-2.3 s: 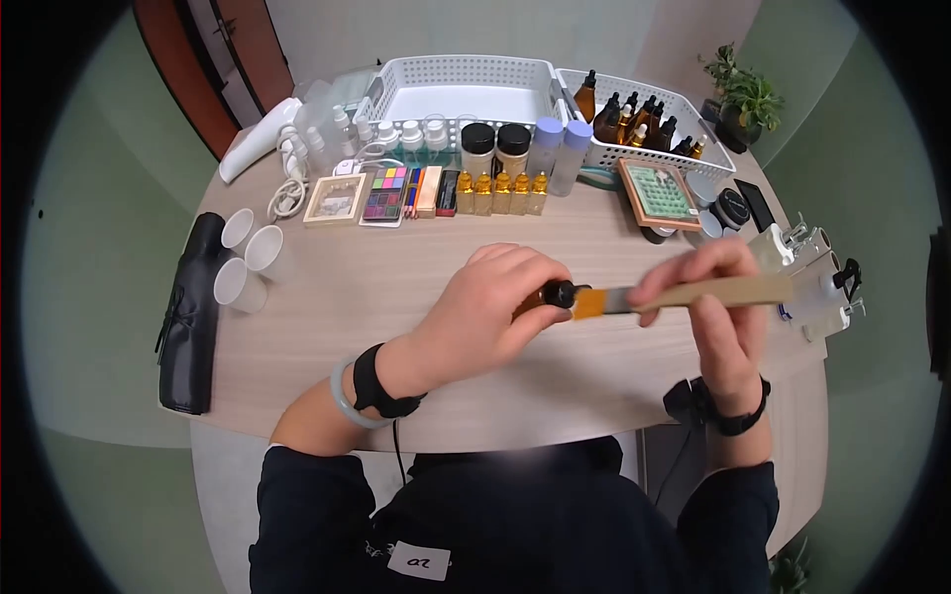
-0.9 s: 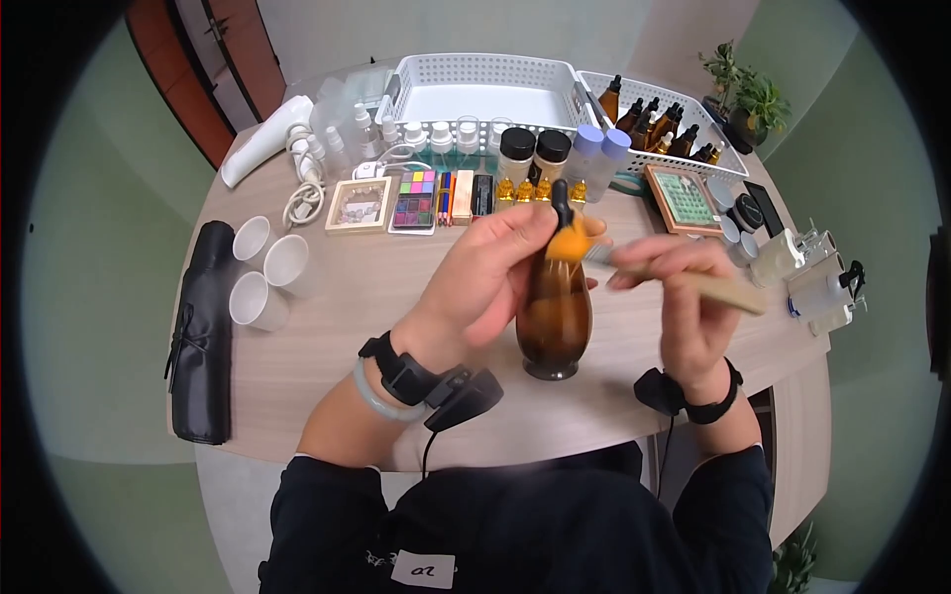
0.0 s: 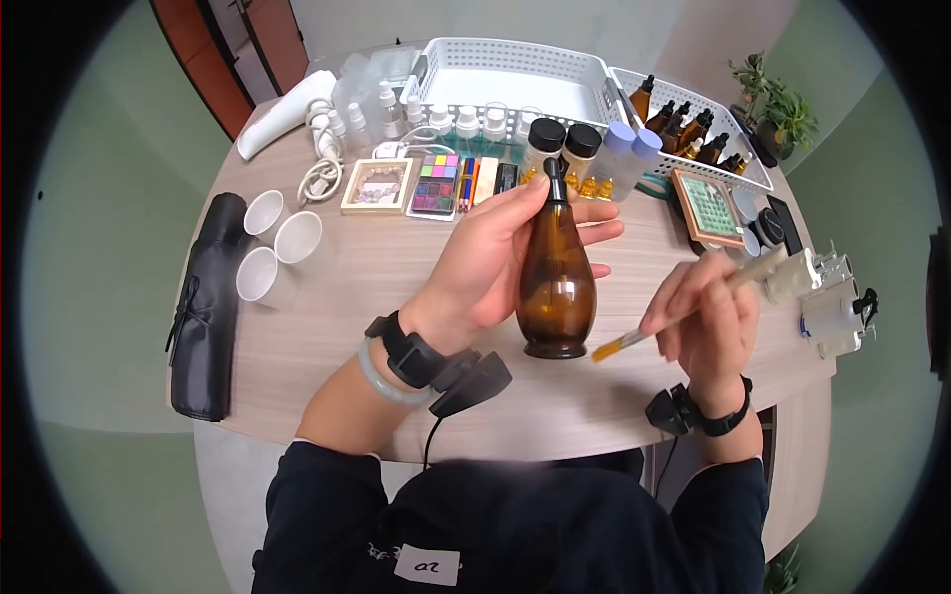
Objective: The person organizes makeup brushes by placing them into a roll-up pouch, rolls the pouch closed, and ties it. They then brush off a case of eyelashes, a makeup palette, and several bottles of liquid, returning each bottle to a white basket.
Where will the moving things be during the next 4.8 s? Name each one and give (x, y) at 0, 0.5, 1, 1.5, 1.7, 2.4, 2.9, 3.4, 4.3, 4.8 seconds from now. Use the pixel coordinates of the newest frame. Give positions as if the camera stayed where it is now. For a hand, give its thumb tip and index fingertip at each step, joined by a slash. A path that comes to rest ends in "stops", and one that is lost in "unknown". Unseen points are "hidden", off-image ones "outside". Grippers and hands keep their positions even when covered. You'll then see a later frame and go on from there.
flat wooden brush with orange bristles: (689, 306) (672, 254) (643, 284) (629, 296) (626, 373) (598, 408) (603, 404) (673, 410) (768, 366) (765, 365)
amber dropper bottle with black cap: (556, 275) (561, 288) (570, 283) (558, 295) (559, 285) (568, 292) (558, 274) (553, 302) (693, 84) (664, 114)
left hand: (535, 173)/(586, 189) (554, 194)/(576, 219) (544, 202)/(566, 219) (567, 205)/(579, 234) (548, 196)/(562, 232) (544, 208)/(560, 240) (515, 196)/(542, 221) (570, 213)/(584, 243) (723, 64)/(700, 60) (680, 104)/(666, 99)
right hand: (720, 280)/(681, 291) (671, 250)/(642, 238) (630, 286)/(622, 289) (607, 310)/(605, 294) (608, 378)/(610, 371) (597, 408)/(593, 391) (591, 419)/(596, 407) (658, 420)/(665, 413) (766, 362)/(762, 361) (762, 361)/(758, 362)

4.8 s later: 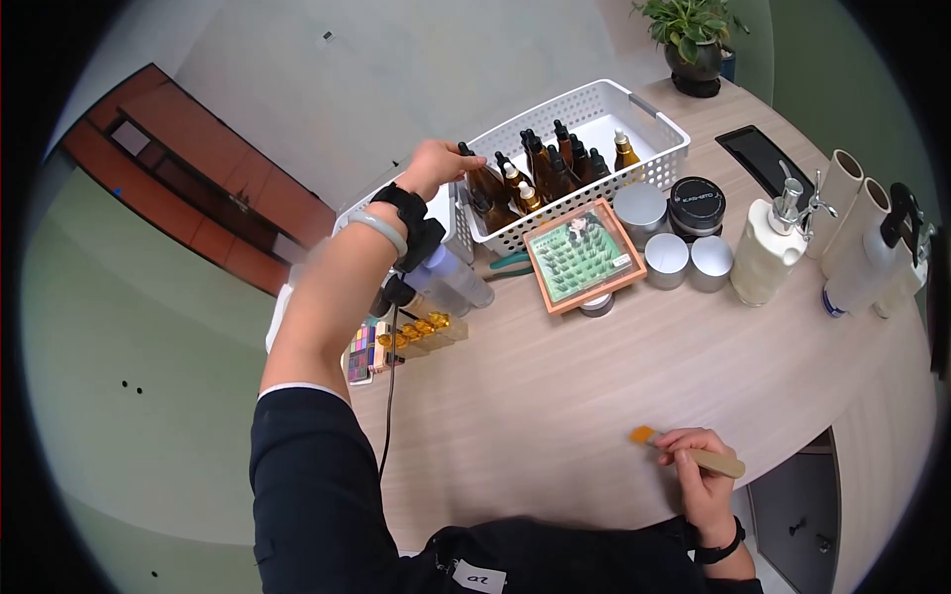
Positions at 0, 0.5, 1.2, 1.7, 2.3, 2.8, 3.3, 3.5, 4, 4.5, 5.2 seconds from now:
flat wooden brush with orange bristles: (688, 451) (685, 450) (683, 450) (685, 450) (574, 497) (345, 464) (294, 443) (303, 448) (287, 448) (277, 444) (291, 415)
amber dropper bottle with black cap: (483, 171) (483, 171) (487, 174) (382, 127) (381, 432) (368, 453) (347, 466) (342, 457) (331, 434) (352, 438) (337, 440)
left hand: (484, 161)/(472, 166) (483, 178)/(478, 178) (474, 166)/(472, 160) (360, 110)/(355, 113) (376, 442)/(364, 424) (361, 469)/(348, 454) (319, 456)/(319, 441) (309, 441)/(313, 428) (277, 392)/(291, 391) (295, 384)/(317, 385) (289, 384)/(296, 400)
right hand: (679, 448)/(671, 451) (677, 446)/(669, 450) (674, 446)/(668, 451) (681, 445)/(675, 446) (576, 494)/(569, 484) (330, 448)/(348, 455) (286, 446)/(299, 438) (287, 434)/(303, 438) (278, 447)/(291, 440) (274, 448)/(281, 439) (275, 400)/(294, 412)

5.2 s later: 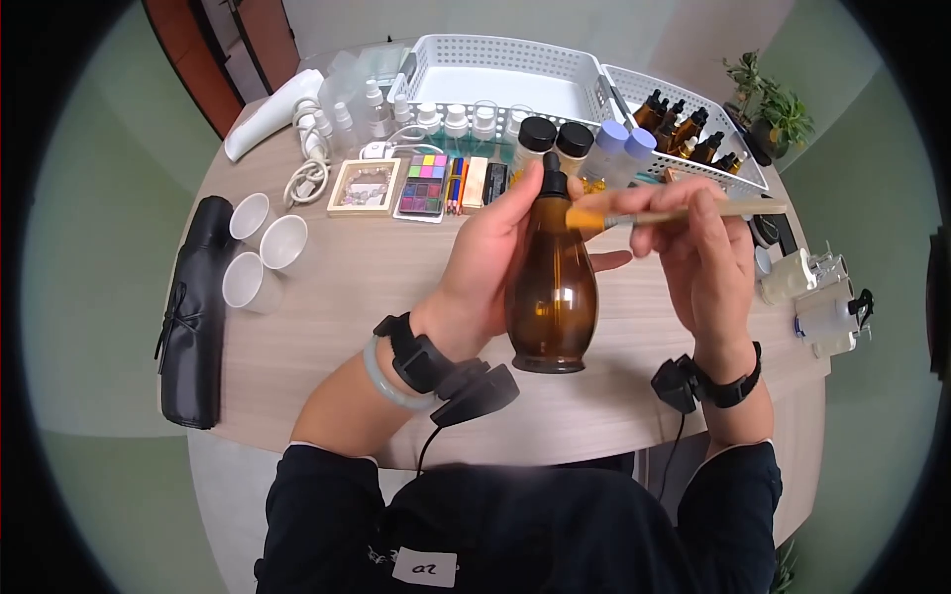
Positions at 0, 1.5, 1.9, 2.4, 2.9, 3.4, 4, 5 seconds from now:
flat wooden brush with orange bristles: (676, 212) (651, 339) (624, 281) (672, 319) (682, 344) (733, 332) (778, 348) (763, 368)
amber dropper bottle with black cap: (551, 279) (554, 272) (575, 287) (579, 260) (582, 267) (575, 284) (693, 115) (642, 101)
left hand: (532, 158)/(589, 188) (511, 176)/(541, 207) (532, 183)/(560, 219) (535, 187)/(565, 213) (541, 196)/(583, 224) (564, 212)/(592, 248) (714, 57)/(707, 78) (653, 89)/(648, 88)
right hand: (708, 183)/(670, 209) (628, 336)/(626, 337) (603, 279)/(607, 268) (640, 318)/(642, 308) (667, 344)/(670, 335) (724, 334)/(716, 328) (774, 344)/(765, 345) (761, 360)/(755, 364)

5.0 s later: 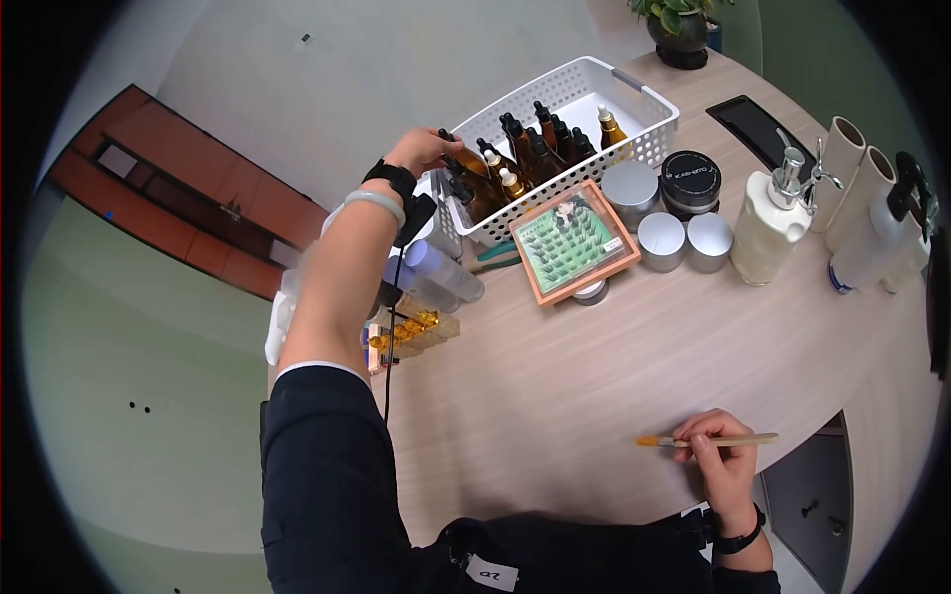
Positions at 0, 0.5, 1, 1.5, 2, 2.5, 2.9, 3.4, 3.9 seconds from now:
flat wooden brush with orange bristles: (706, 441) (706, 440) (708, 440) (707, 437) (687, 440) (403, 490) (375, 499) (370, 484) (390, 532)
gold dropper bottle with white tip: (513, 187) (513, 187) (517, 185) (497, 169) (368, 358) (418, 469) (407, 473) (396, 470) (414, 440)
left hand: (462, 140)/(462, 140) (462, 147)/(457, 151) (509, 190)/(509, 167) (477, 158)/(468, 147) (306, 333)/(326, 316) (421, 488)/(407, 471) (397, 477)/(394, 446) (345, 435)/(381, 427) (365, 406)/(396, 404)
right hand: (696, 433)/(689, 439) (695, 433)/(689, 436) (696, 432)/(688, 435) (699, 427)/(688, 433) (684, 427)/(673, 430) (394, 485)/(402, 486) (362, 487)/(373, 481) (364, 483)/(370, 474) (385, 536)/(378, 521)

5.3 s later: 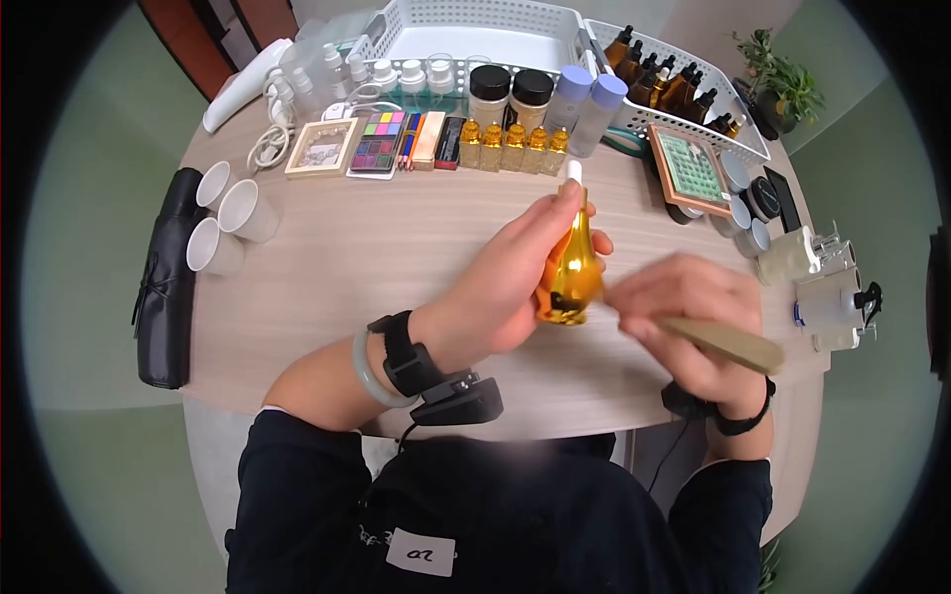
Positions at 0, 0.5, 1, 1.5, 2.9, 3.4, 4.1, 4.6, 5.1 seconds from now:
flat wooden brush with orange bristles: (676, 324) (653, 282) (721, 306) (678, 345) hidden (754, 358) (753, 356) (748, 348) (722, 280)
gold dropper bottle with white tip: (569, 260) (589, 258) (581, 252) (570, 239) (668, 106) stops
gold dropper bottle with white tip: (657, 88) (657, 88) (657, 88) (657, 88) hidden (661, 85) (672, 64) (728, 125) (576, 323)
left hand: (560, 192)/(595, 210) (581, 201)/(612, 217) (563, 184)/(589, 215) (540, 177)/(578, 210) (676, 107)/(663, 88) (676, 69)/(667, 56) (673, 52)/(662, 34) (755, 94)/(736, 72) (571, 326)/(591, 303)
right hand: (629, 321)/(627, 304) (617, 278)/(625, 261) (687, 294)/(686, 286) (641, 333)/(659, 327) unknown

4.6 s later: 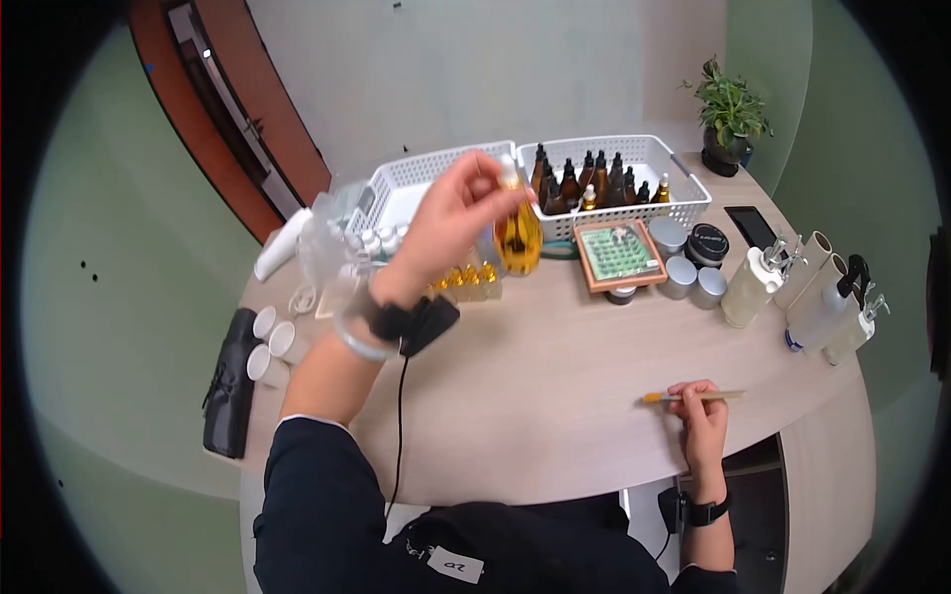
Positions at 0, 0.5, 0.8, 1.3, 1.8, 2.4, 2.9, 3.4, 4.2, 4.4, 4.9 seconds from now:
flat wooden brush with orange bristles: (694, 396) (481, 345) (426, 359) (403, 329) (370, 325) (369, 401) (378, 359) (384, 370) (402, 388) (423, 392) (440, 441)
gold dropper bottle with white tip: (516, 227) (415, 393) (358, 368) (336, 356) (314, 348) (357, 338) (356, 334) (358, 335) (375, 340) (377, 341) (417, 359)
left hand: (520, 192)/(509, 182) (443, 398)/(438, 379) (411, 382)/(406, 356) (389, 371)/(390, 345) (338, 299)/(372, 296) (363, 295)/(397, 296) (368, 298)/(402, 301) (371, 298)/(404, 311) (387, 301)/(415, 319) (382, 302)/(415, 319) (404, 320)/(428, 333)
right hand: (687, 390)/(681, 393) (464, 346)/(469, 350) (424, 339)/(424, 341) (394, 326)/(401, 329) (368, 318)/(370, 315) (352, 405)/(354, 384) (368, 366)/(364, 346) (376, 388)/(359, 366) (403, 397)/(386, 380) (416, 409)/(404, 391) (446, 449)/(425, 436)

